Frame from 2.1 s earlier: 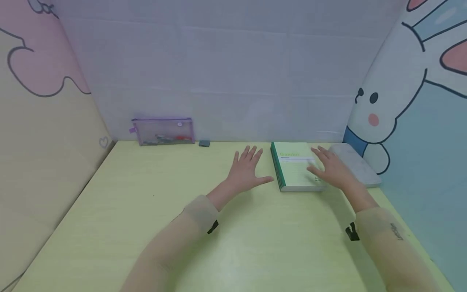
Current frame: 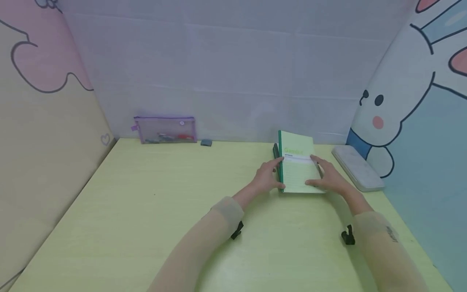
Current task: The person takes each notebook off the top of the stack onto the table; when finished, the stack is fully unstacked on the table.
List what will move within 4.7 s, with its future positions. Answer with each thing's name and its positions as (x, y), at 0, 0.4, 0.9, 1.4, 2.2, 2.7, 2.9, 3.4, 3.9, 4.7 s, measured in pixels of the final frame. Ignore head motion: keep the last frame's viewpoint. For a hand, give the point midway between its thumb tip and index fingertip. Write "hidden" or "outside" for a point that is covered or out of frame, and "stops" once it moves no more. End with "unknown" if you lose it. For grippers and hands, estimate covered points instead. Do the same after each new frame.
green notebook: (299, 162) (292, 159) (269, 156) (255, 163) (252, 167) stops
left hand: (283, 171) (272, 164) (250, 157) (237, 162) (236, 171) (236, 170) (240, 166) (257, 162) (271, 163) unknown
right hand: (308, 168) (303, 164) (283, 161) (268, 168) (265, 172) (268, 171) (272, 168) (299, 161) (313, 168) (312, 171)

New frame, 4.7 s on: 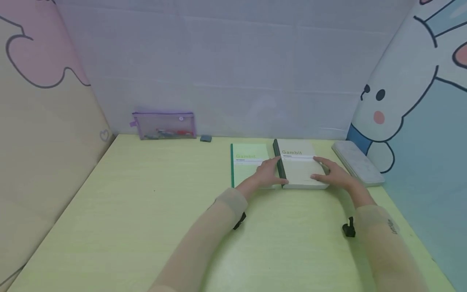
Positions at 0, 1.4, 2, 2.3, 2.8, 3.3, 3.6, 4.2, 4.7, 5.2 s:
beige notebook with black spine: (300, 162) (299, 164) (297, 163) (291, 160) (276, 151) (250, 146) (233, 145) (210, 163) (206, 168) (205, 166)
right hand: (312, 167) (309, 169) (309, 166) (305, 161) (292, 152) (269, 148) (250, 148) (225, 163) (220, 169) (219, 167)

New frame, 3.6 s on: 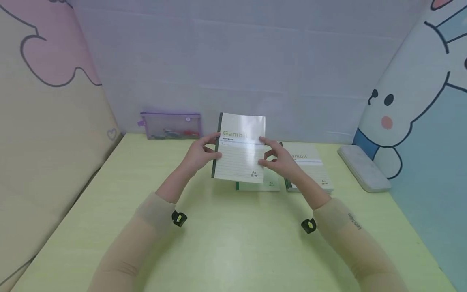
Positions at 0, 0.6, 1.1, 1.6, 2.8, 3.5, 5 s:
beige notebook with black spine: (240, 147) (217, 164) (212, 169) stops
left hand: (219, 143) (198, 158) (195, 164) (194, 164) (228, 152) (273, 165) (287, 172)
right hand: (257, 150) (231, 164) (225, 170) (225, 168) (274, 152) (320, 159) (316, 176)

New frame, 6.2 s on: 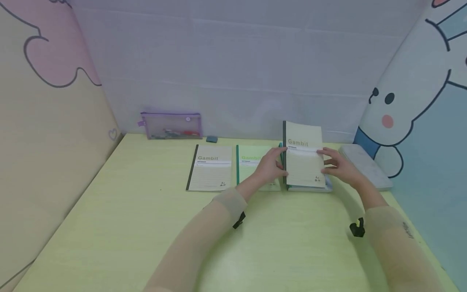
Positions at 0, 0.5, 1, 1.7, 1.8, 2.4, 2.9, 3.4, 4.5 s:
beige notebook with black spine: (304, 155) (288, 137) (260, 121) (210, 123) (205, 125) (182, 139) (172, 149) (168, 159) (166, 165)
left hand: (287, 160) (268, 144) (237, 129) (186, 131) (180, 132) (158, 144) (150, 152) (146, 160) (148, 157)
right hand: (318, 160) (307, 143) (282, 132) (232, 135) (226, 136) (202, 147) (188, 159) (183, 171) (182, 169)

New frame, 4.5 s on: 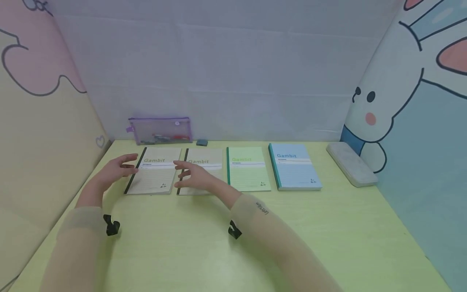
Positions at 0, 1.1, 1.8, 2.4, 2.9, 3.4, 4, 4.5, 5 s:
left hand: (137, 162) (187, 142) (244, 150) (270, 159) (276, 168) (280, 170) stops
right hand: (172, 174) (261, 151) (307, 148) (311, 159) (307, 164) (305, 166) (304, 168) unknown

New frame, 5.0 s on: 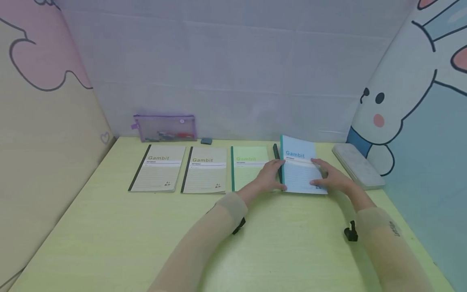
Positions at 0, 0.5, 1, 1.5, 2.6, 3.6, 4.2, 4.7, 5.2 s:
blue notebook: (301, 165) (301, 163) (297, 158) (285, 152) (232, 152) (172, 188) (148, 216) (143, 223) (135, 229)
left hand: (285, 173) (283, 168) (276, 161) (260, 151) (204, 149) (147, 176) (129, 192) (126, 198) (123, 205)
right hand: (310, 169) (312, 163) (309, 157) (301, 150) (255, 154) (196, 186) (174, 213) (165, 216) (159, 221)

